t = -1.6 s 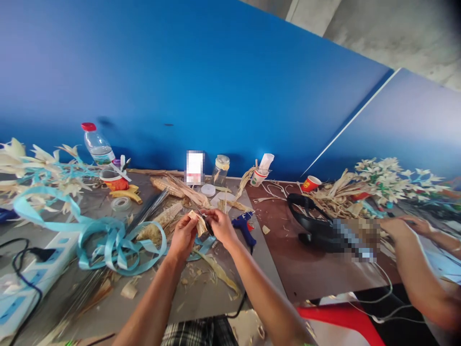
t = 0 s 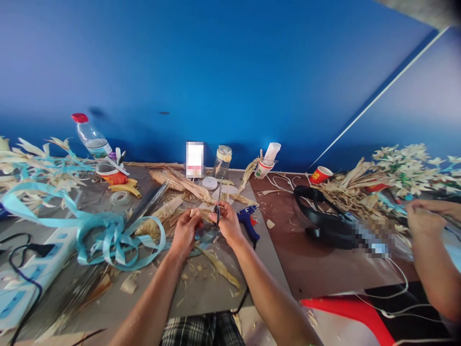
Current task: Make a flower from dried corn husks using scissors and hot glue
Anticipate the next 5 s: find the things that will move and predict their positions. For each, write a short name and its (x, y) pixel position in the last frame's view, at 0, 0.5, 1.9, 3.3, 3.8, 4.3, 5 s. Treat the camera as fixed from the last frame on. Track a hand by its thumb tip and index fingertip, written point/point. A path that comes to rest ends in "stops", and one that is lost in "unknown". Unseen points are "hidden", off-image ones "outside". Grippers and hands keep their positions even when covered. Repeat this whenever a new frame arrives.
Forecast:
black-handled scissors: (218, 208) (224, 204) (221, 207) (204, 222) stops
small corn husk petal piece: (202, 214) (206, 213) (196, 207) (195, 207) (196, 207) (191, 205) (180, 207)
left hand: (201, 212)/(200, 215) (197, 211)/(202, 215) (198, 211)/(195, 215) (198, 211)/(196, 218) (199, 212)/(196, 220) (191, 209)/(188, 211) (176, 209)/(172, 211)
right hand: (210, 215)/(215, 205) (217, 210)/(221, 203) (217, 211)/(216, 202) (203, 227)/(200, 215) (207, 226)/(201, 214) (202, 224)/(199, 217) (200, 229)/(198, 221)

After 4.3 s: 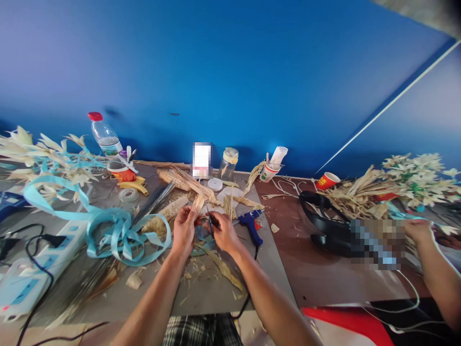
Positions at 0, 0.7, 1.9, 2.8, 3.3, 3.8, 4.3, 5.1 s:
black-handled scissors: (211, 218) (208, 220) (204, 234) (205, 236) (206, 240) (213, 236) stops
small corn husk petal piece: (197, 205) (187, 206) (179, 212) (178, 214) (176, 214) (178, 213) (180, 211) (183, 210)
left hand: (197, 209)/(194, 211) (183, 208)/(178, 209) (167, 205)/(169, 210) (167, 205)/(173, 211) (165, 206)/(170, 210) (170, 206)/(173, 209) (170, 206)/(174, 210) (179, 205)/(181, 211)
right hand: (207, 224)/(204, 217) (205, 229)/(203, 221) (201, 243)/(199, 235) (201, 248)/(201, 240) (202, 252)/(201, 245) (217, 244)/(209, 242) (213, 244)/(209, 239) (208, 241)/(208, 238)

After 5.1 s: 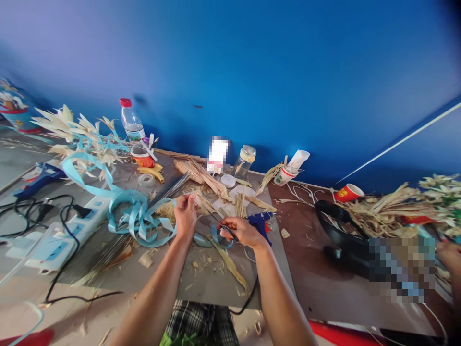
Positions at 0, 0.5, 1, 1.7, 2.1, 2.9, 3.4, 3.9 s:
small corn husk petal piece: (196, 200) (198, 200) (198, 200) (200, 201) (201, 202) stops

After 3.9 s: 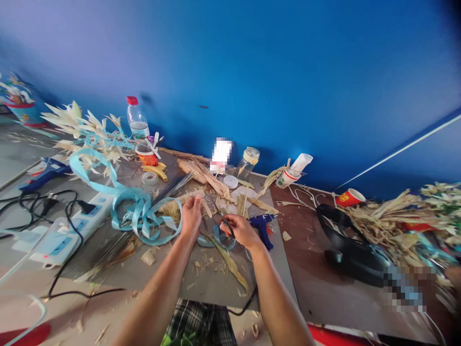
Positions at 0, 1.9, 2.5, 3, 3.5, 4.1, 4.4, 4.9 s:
small corn husk petal piece: (205, 206) (220, 202) stops
left hand: (200, 195)/(198, 206) (225, 207)/(224, 213) (227, 208)/(224, 215) (225, 206)/(223, 213) stops
right hand: (219, 226)/(219, 227) (224, 219)/(225, 222) (222, 220)/(225, 225) (226, 218)/(228, 221) (225, 219)/(227, 224) (223, 220)/(223, 224) stops

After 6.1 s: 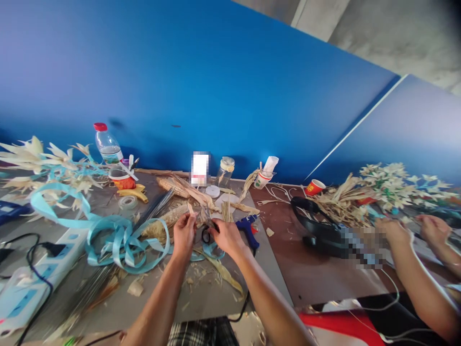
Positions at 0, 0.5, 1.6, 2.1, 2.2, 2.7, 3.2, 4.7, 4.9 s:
small corn husk petal piece: (191, 210) (194, 209) (239, 202) (250, 202) stops
left hand: (197, 213)/(196, 218) (197, 215)/(198, 221) (204, 215)/(203, 224) (200, 214)/(199, 221) (201, 214)/(200, 220) (217, 206)/(218, 201) (205, 208)/(206, 203) (214, 196)/(215, 195) (206, 200)/(207, 199)
right hand: (210, 229)/(210, 222) (202, 238)/(207, 228) (236, 204)/(236, 208) (251, 201)/(249, 206) (250, 202)/(248, 205) (246, 202)/(245, 206) (243, 203)/(243, 206) (245, 202)/(245, 206) (247, 202)/(246, 206)

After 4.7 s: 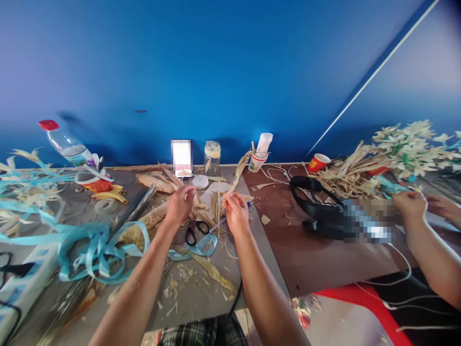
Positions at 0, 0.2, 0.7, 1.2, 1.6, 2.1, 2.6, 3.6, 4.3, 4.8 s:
small corn husk petal piece: (228, 194) (230, 194) (222, 198) (222, 199) (224, 198) (194, 223) (225, 197) (209, 202) (192, 220) (208, 201)
left hand: (195, 191)/(198, 189) (185, 197)/(188, 195) (154, 197)/(160, 199) (175, 203)/(171, 215) (183, 208)/(188, 200) (147, 197)/(150, 193) (166, 199)/(170, 197) (187, 210)/(191, 209) (182, 208)/(188, 206) (187, 211)/(192, 205)
right hand: (228, 194)/(230, 199) (230, 194)/(231, 198) (221, 199)/(223, 203) (221, 199)/(224, 205) (229, 196)/(231, 200) (195, 231)/(197, 237) (228, 197)/(230, 198) (207, 207)/(205, 205) (192, 226)/(195, 231) (209, 206)/(208, 209)

